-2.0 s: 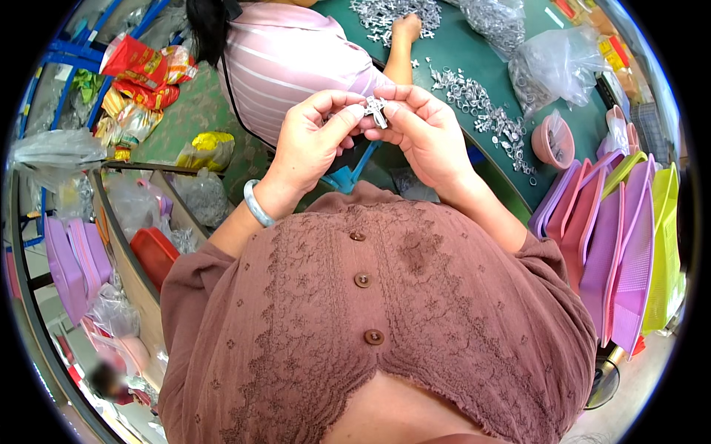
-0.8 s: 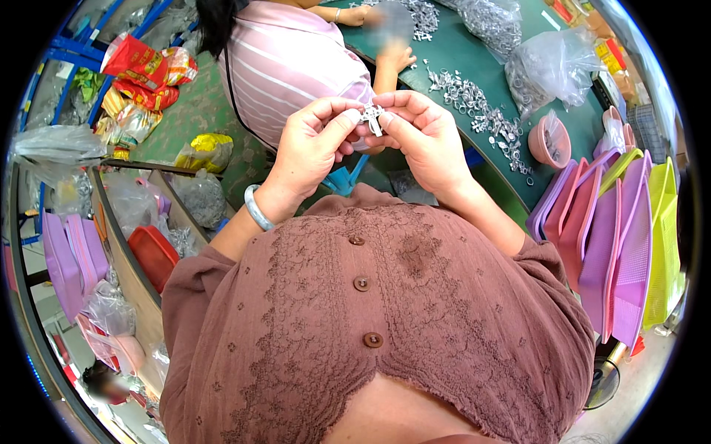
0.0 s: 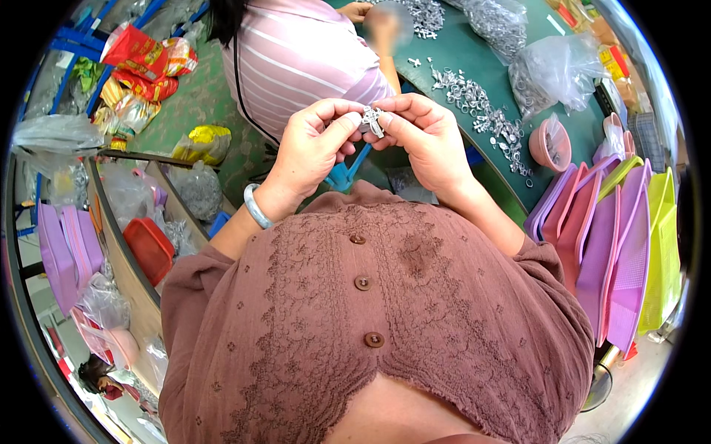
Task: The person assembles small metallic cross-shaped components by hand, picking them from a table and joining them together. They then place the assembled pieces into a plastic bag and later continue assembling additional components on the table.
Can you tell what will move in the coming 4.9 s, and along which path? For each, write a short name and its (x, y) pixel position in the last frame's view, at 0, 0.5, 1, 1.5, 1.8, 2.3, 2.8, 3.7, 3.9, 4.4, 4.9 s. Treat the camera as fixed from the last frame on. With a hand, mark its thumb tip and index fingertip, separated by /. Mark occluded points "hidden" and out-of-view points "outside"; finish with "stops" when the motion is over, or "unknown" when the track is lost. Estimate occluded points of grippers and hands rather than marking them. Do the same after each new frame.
small silver metal cross: (371, 120) (377, 110) (372, 111) (367, 112) (366, 114) (370, 115) (371, 116) (364, 114) (361, 113) (342, 104) (272, 132)
small silver metal cross: hidden (346, 124) (343, 126) (337, 127) (338, 129) (340, 130) (341, 131) (335, 131) (333, 130) (314, 124) (254, 153)
left hand: (354, 116)/(364, 113) (331, 101)/(361, 102) (317, 98)/(353, 101) (308, 97)/(350, 101) (307, 97)/(349, 104) (313, 98)/(353, 106) (313, 97)/(355, 105) (306, 95)/(348, 104) (302, 96)/(347, 104) (284, 95)/(325, 97) (228, 137)/(260, 128)

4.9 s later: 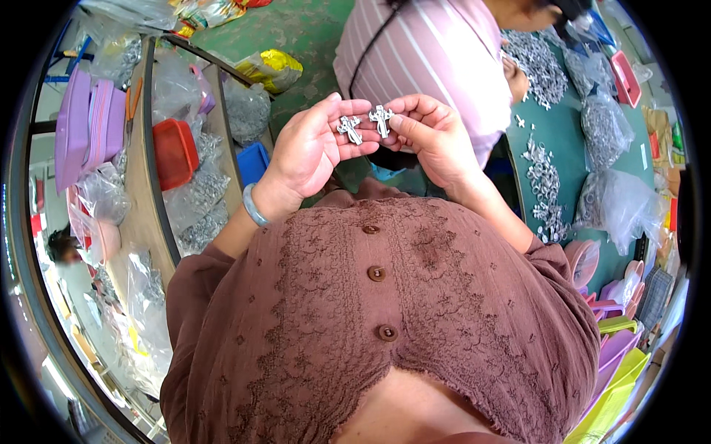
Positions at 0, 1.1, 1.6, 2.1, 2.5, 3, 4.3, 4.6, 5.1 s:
small silver metal cross: (381, 119) (207, 9) hidden hidden hidden hidden hidden hidden hidden
small silver metal cross: (350, 129) (202, 20) outside outside outside outside outside outside hidden
left hand: (332, 97)/(369, 106) (197, 14)/(204, 11) outside outside outside outside outside outside outside
right hand: (396, 117)/(388, 109) (208, 1)/(209, 2) outside outside (507, 1)/(512, 9) (507, 0)/(511, 5) outside outside outside

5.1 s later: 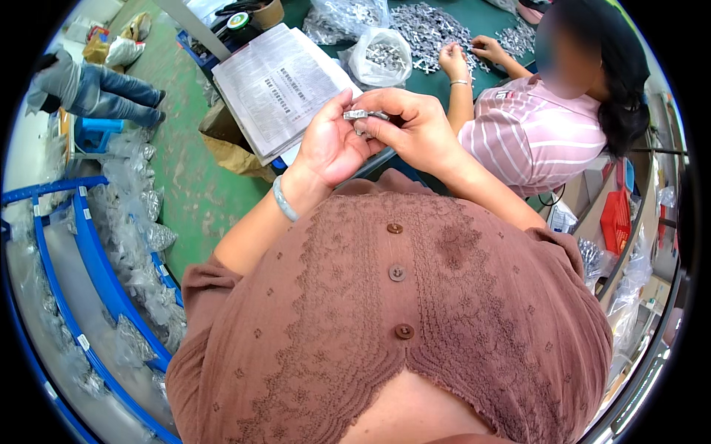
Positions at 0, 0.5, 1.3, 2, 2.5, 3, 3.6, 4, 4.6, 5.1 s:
handful of silver metal crosses: (361, 120) (363, 148) (353, 152) (357, 141) (361, 139) (366, 130) (374, 132) (375, 129) (358, 144) (359, 147)
left hand: (346, 92)/(380, 99) (364, 121)/(378, 118) (377, 115)/(382, 122) (379, 104)/(384, 116) (381, 105)/(393, 113) (370, 97)/(388, 107) (364, 98)/(393, 107) (365, 98)/(393, 103) (360, 117)/(373, 110) (362, 120)/(374, 112)
right hand: (366, 124)/(358, 108) (398, 121)/(401, 110) (400, 140)/(400, 123) (400, 133)/(401, 118) (403, 132)/(404, 117) (416, 124)/(412, 101) (391, 140)/(391, 127) (389, 139)/(393, 126) (398, 118)/(391, 110) (404, 117)/(393, 109)

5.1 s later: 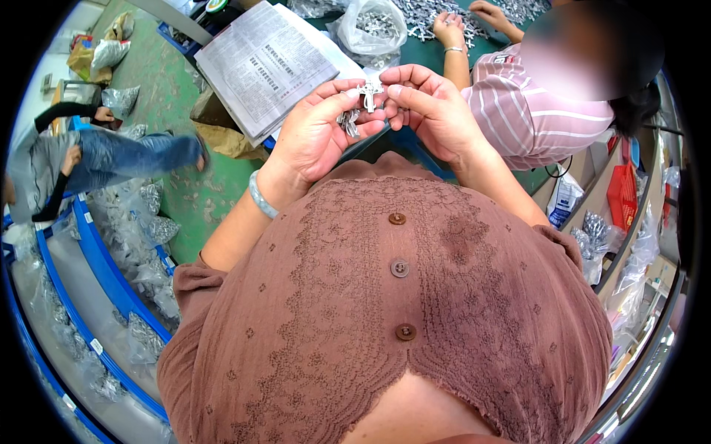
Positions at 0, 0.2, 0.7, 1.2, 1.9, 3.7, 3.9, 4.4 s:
handful of silver metal crosses: (349, 121) (351, 122) (356, 120) (358, 103) (358, 104) (367, 104) stops
left hand: (349, 91)/(363, 83) (353, 93)/(367, 84) (352, 90)/(376, 86) (338, 77)/(371, 71) (335, 80)/(366, 65) (344, 90)/(352, 77) stops
right hand: (396, 86)/(383, 78) (396, 89)/(387, 79) (399, 90)/(394, 73) (402, 77)/(392, 62) (396, 108)/(395, 89) (383, 99)/(376, 91) (376, 101)/(371, 92) unknown

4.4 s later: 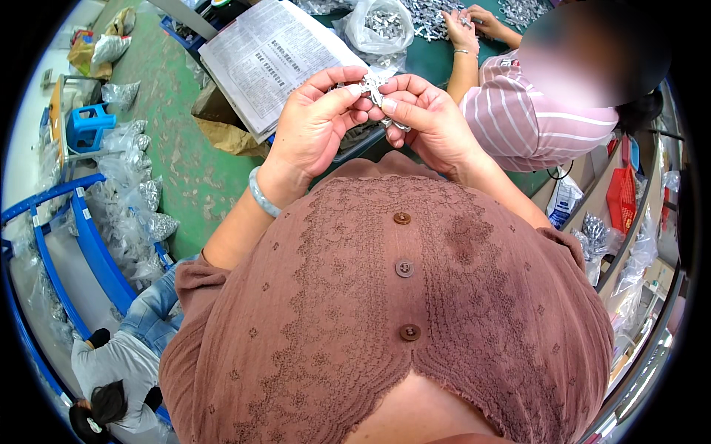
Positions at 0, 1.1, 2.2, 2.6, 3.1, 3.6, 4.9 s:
handful of silver metal crosses: (378, 98) (381, 102) (364, 96) (348, 75) (381, 25) hidden hidden
handful of silver metal crosses: hidden hidden hidden hidden hidden (379, 24) (352, 72)
left hand: (353, 87)/(364, 75) (356, 93)/(367, 80) (347, 72)/(375, 74) (359, 56)/(360, 52) (371, 25)/(377, 20) (366, 23)/(372, 18) (333, 45)/(367, 46)

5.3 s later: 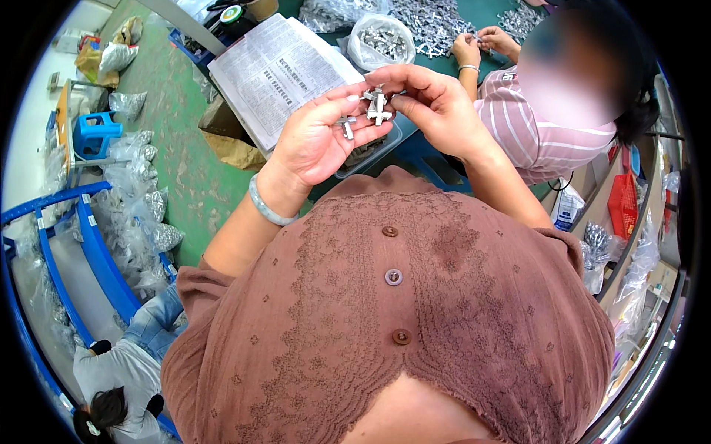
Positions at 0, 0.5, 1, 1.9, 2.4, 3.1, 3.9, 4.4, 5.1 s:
handful of silver metal crosses: (372, 110) (371, 118) (361, 101) (362, 101) (362, 100) (363, 102) (366, 102) (371, 100) (354, 100)
left hand: (354, 97)/(374, 89) (361, 103)/(372, 100) (351, 101)/(361, 85) (346, 95)/(352, 83) (342, 96)/(351, 83) (344, 99)/(352, 84) (349, 98)/(356, 86) (353, 98)/(362, 84) (342, 91)/(361, 81)
right hand: (396, 102)/(375, 78) (391, 108)/(374, 94) (387, 96)/(379, 83) (380, 112)/(369, 92) (378, 110)/(370, 93) (377, 113)/(369, 95) (380, 113)/(374, 95) (386, 114)/(379, 95) (411, 102)/(404, 77)

